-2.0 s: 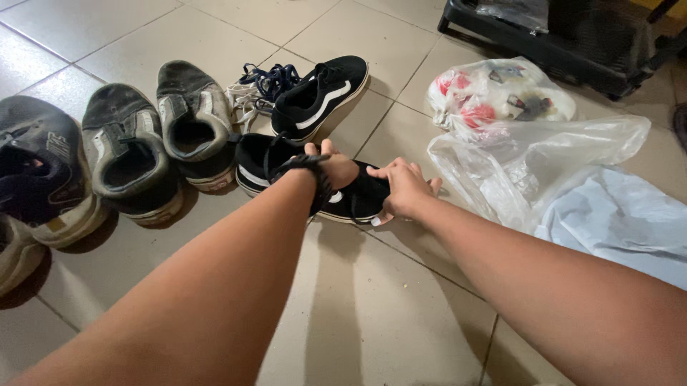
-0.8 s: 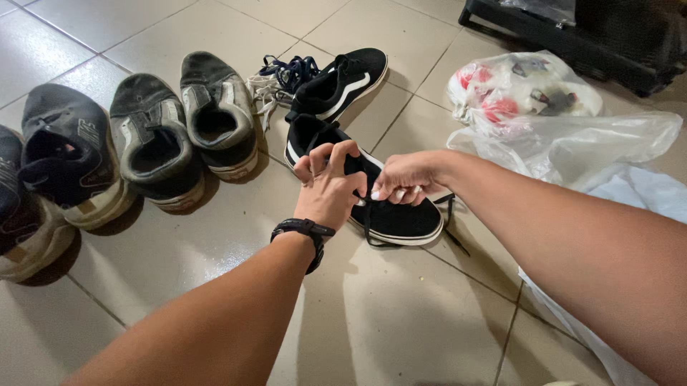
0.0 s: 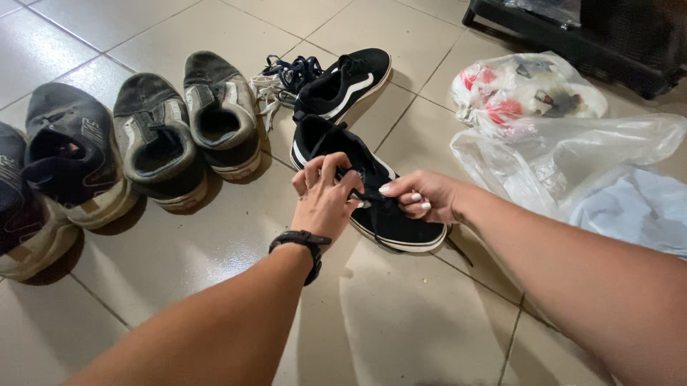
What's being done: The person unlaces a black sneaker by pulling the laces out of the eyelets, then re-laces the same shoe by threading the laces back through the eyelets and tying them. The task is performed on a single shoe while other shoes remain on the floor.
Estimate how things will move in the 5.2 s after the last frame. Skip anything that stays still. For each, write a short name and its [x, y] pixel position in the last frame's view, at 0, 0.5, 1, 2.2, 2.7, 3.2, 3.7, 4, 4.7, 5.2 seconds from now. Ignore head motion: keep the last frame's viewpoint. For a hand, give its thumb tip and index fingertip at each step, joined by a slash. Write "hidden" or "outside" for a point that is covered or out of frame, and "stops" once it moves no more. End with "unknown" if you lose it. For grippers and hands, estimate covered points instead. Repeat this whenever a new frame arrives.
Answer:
black sneaker with white stripe: [365, 190] [365, 189] [365, 189] [364, 190] [362, 187] [363, 185] [366, 187] [366, 186] [380, 179] [363, 204]
black shoelace: [376, 196] [376, 197] [377, 196] [374, 201] [381, 195] [375, 195] [377, 196] [380, 193] [405, 158] [365, 182]
left hand: [357, 205]/[362, 191] [357, 210]/[360, 192] [357, 211]/[358, 193] [355, 211]/[358, 196] [354, 210]/[359, 193] [353, 209]/[360, 194] [354, 209]/[361, 192] [360, 207]/[363, 189] [397, 177]/[393, 174] [366, 167]/[369, 184]
right hand: [382, 190]/[401, 189] [381, 189]/[391, 191] [374, 184]/[392, 192] [374, 197]/[373, 198] [414, 162]/[415, 160] [383, 191]/[371, 188] [394, 189]/[379, 189] [391, 186]/[387, 188] [415, 141]/[406, 141] [425, 214]/[420, 182]

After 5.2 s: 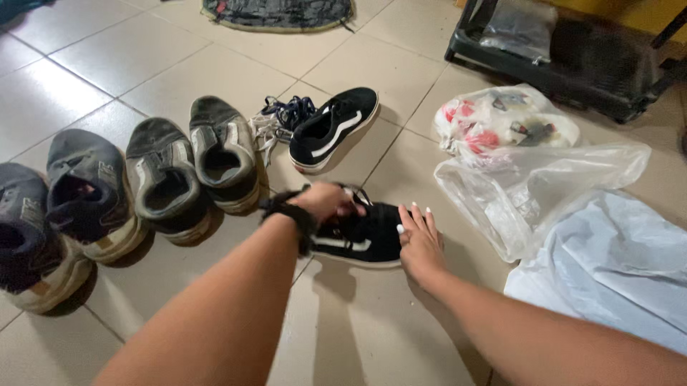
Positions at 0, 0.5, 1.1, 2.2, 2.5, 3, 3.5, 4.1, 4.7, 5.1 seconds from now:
black sneaker with white stripe: [349, 228] [335, 216] [333, 221] [322, 222] stops
black shoelace: [351, 208] [311, 182] [333, 203] [339, 210] [343, 213] [342, 215] [343, 215] [347, 211] [340, 207] [338, 208]
left hand: [351, 195]/[354, 210] [280, 119]/[273, 122] [322, 186]/[323, 177] [350, 216]/[343, 212] [350, 221]/[343, 217] [343, 215]/[342, 217] [342, 211]/[336, 216] [345, 202]/[347, 212] [342, 194]/[338, 200] [345, 187]/[336, 205]
right hand: [405, 237]/[401, 207] [390, 235]/[385, 203] [392, 231]/[371, 194] [378, 213]/[377, 200] [379, 216]/[378, 201] [381, 219]/[377, 201] [379, 218]/[376, 201] [380, 213]/[376, 200] [379, 221]/[377, 200] [381, 222]/[379, 201]

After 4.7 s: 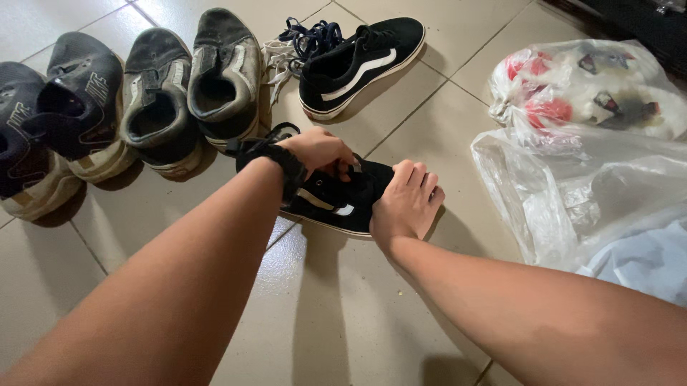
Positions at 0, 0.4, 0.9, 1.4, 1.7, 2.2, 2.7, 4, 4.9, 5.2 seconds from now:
black shoelace: [350, 174] [348, 174] [340, 166] [358, 179] [360, 180] [348, 175] [362, 183] [359, 181] [331, 148] [337, 145]
left hand: [355, 158]/[350, 164] [360, 149]/[347, 169] [328, 148]/[328, 140] [358, 191]/[365, 184] [351, 204]/[354, 199] [333, 163]/[332, 142] [352, 208]/[355, 192] [345, 201]/[346, 193] [253, 97]/[267, 105] [268, 89]/[272, 95]
right hand: [393, 199]/[397, 174] [396, 201]/[398, 175] [394, 197]/[396, 170] [392, 197]/[395, 169] [394, 196]/[396, 170] [397, 198]/[395, 170] [396, 198]/[398, 173] [396, 197]/[396, 174] [390, 203]/[389, 164] [388, 207]/[384, 164]

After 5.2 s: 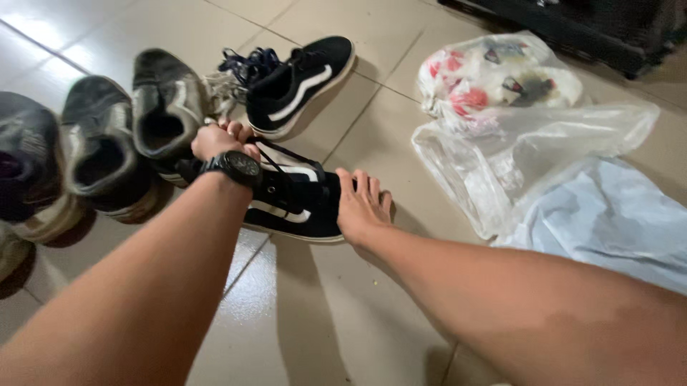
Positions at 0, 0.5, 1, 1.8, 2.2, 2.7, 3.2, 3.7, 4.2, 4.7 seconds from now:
black sneaker with white stripe: [297, 203] [302, 200] [285, 201] [282, 205] [286, 198] [277, 199] [275, 197] [277, 201] stops
black shoelace: [295, 161] [303, 160] [308, 187] [290, 188] [319, 189] [319, 196] [318, 191] [320, 194] [315, 188] [312, 190]
left hand: [219, 120]/[225, 124] [243, 112]/[243, 107] [288, 169]/[288, 164] [264, 140]/[270, 144] [287, 171]/[287, 155] [308, 229]/[304, 207] [308, 227]/[304, 208] [311, 209]/[298, 213] [263, 164]/[238, 160] [264, 168]/[247, 161]
right hand: [351, 208]/[340, 170] [354, 219]/[343, 173] [356, 201]/[348, 169] [325, 229]/[329, 207] [326, 206]/[334, 201] [340, 186]/[348, 193] [339, 182]/[340, 186] [342, 186]/[342, 191] [325, 191]/[329, 190] [330, 188]/[331, 187]

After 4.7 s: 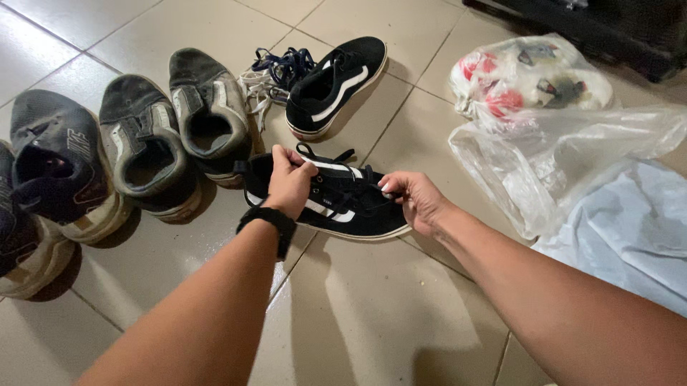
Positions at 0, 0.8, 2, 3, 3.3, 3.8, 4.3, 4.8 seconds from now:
black shoelace: [365, 187] [380, 181] [393, 175] [385, 174] [374, 176] [390, 169] [385, 168] [430, 170]
left hand: [314, 165]/[298, 158] [320, 171]/[306, 175] [318, 167]/[301, 174] [315, 157]/[315, 167] [316, 158]/[314, 167] [318, 159]/[316, 167] [320, 157]/[320, 167] [322, 156]/[324, 166]
right hand: [384, 184]/[384, 183] [416, 169]/[414, 174] [440, 166]/[442, 167] [428, 170]/[425, 168] [384, 181]/[385, 167] [424, 160]/[431, 151] [406, 164]/[403, 162] [457, 139]/[463, 134]

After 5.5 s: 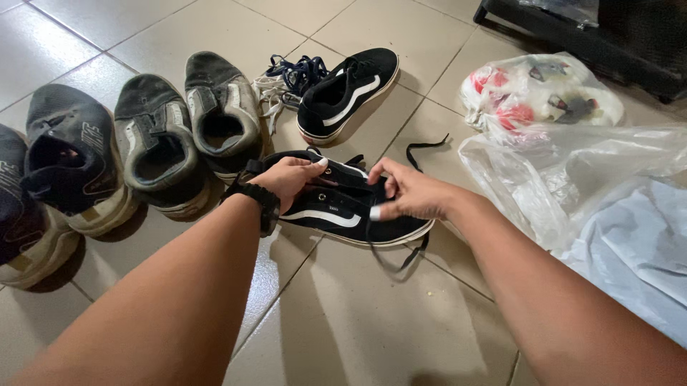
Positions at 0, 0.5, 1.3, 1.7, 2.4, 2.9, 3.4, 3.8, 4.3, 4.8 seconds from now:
black shoelace: [377, 204] [374, 205] [377, 205] [379, 200] [359, 180] [359, 176] [356, 170] [346, 167] [368, 182] [368, 195]
left hand: [326, 162]/[329, 173] [325, 163]/[328, 174] [369, 219]/[365, 208] [371, 214]/[372, 208] [332, 174]/[334, 178] [348, 157]/[347, 163] [348, 140]/[338, 131] [315, 150]/[303, 146] [348, 191]/[357, 190] [354, 223]/[367, 202]
right hand: [377, 219]/[373, 185] [374, 200]/[374, 203] [387, 214]/[387, 195] [388, 216]/[389, 196] [398, 216]/[395, 179] [392, 214]/[393, 178] stops

